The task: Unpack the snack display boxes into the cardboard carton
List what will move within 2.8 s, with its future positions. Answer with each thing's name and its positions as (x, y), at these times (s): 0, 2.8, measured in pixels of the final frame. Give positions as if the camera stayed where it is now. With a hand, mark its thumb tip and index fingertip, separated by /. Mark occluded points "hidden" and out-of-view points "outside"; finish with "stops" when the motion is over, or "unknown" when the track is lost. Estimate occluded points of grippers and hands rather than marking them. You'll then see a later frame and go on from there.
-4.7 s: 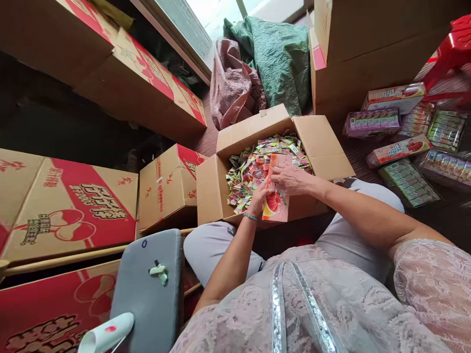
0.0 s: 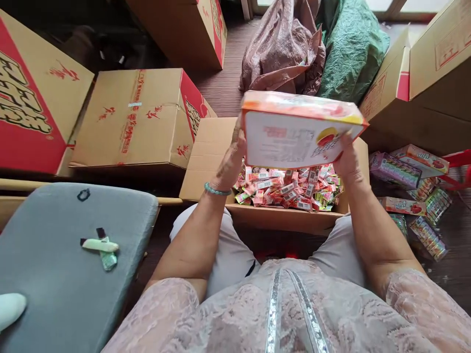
red and white snack display box: (300, 130) (294, 173)
left hand: (243, 139)/(256, 120) (255, 181)/(266, 168)

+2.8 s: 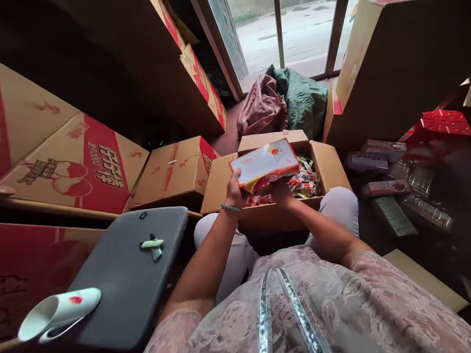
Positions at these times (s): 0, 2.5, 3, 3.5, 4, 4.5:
red and white snack display box: (386, 187) (386, 187) (386, 187) (385, 191) (383, 194) (365, 189)

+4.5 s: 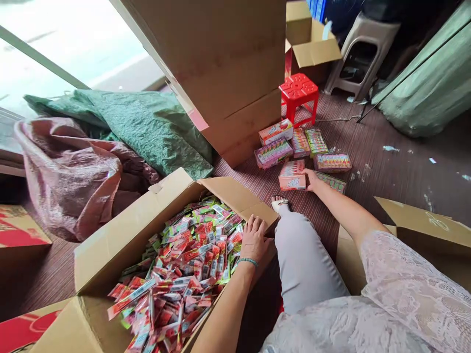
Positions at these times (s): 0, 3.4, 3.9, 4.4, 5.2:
green snack display box: (332, 183) (332, 183) (332, 183) (325, 185) (310, 190)
right hand: (296, 174)/(294, 174) (134, 261)/(168, 251) (160, 240)/(182, 238) (306, 177)/(315, 165) (309, 191)/(313, 186)

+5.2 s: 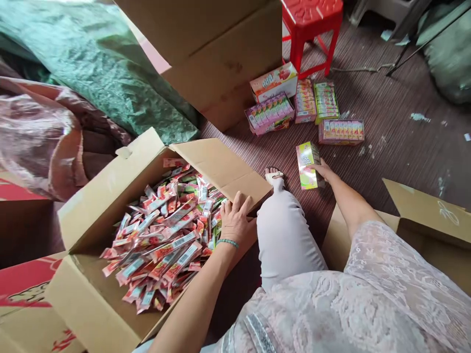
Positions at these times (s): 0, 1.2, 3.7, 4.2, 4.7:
green snack display box: (308, 165) outside hidden hidden outside
left hand: (251, 214)/(249, 199) outside/(58, 292) unknown
right hand: (306, 167)/(312, 161) (45, 263)/(88, 254) unknown

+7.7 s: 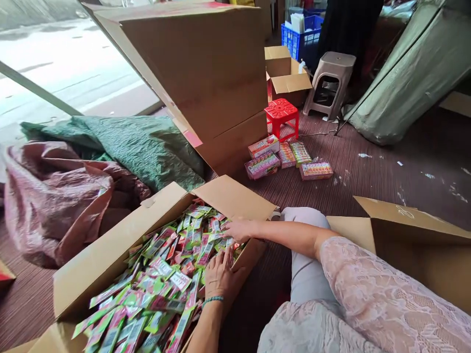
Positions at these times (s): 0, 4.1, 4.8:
pink grapefruit snack display box: (286, 155) (277, 153) (285, 214)
right hand: (230, 244)/(224, 239) (279, 164)/(287, 158) (302, 178)/(308, 164)

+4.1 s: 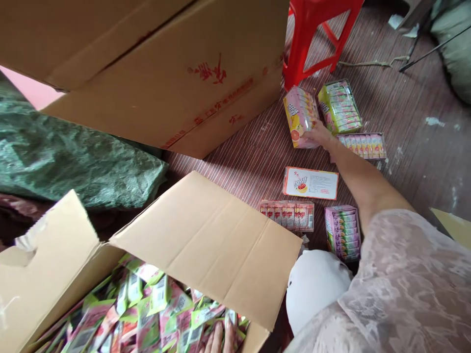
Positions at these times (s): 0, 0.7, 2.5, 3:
pink grapefruit snack display box: (301, 116) (312, 240) stops
pink grapefruit snack display box: (362, 147) (360, 146) (336, 219) (336, 219)
right hand: (300, 136)/(312, 121) (331, 160)/(344, 136) (332, 131)/(342, 124) (328, 140)/(335, 139)

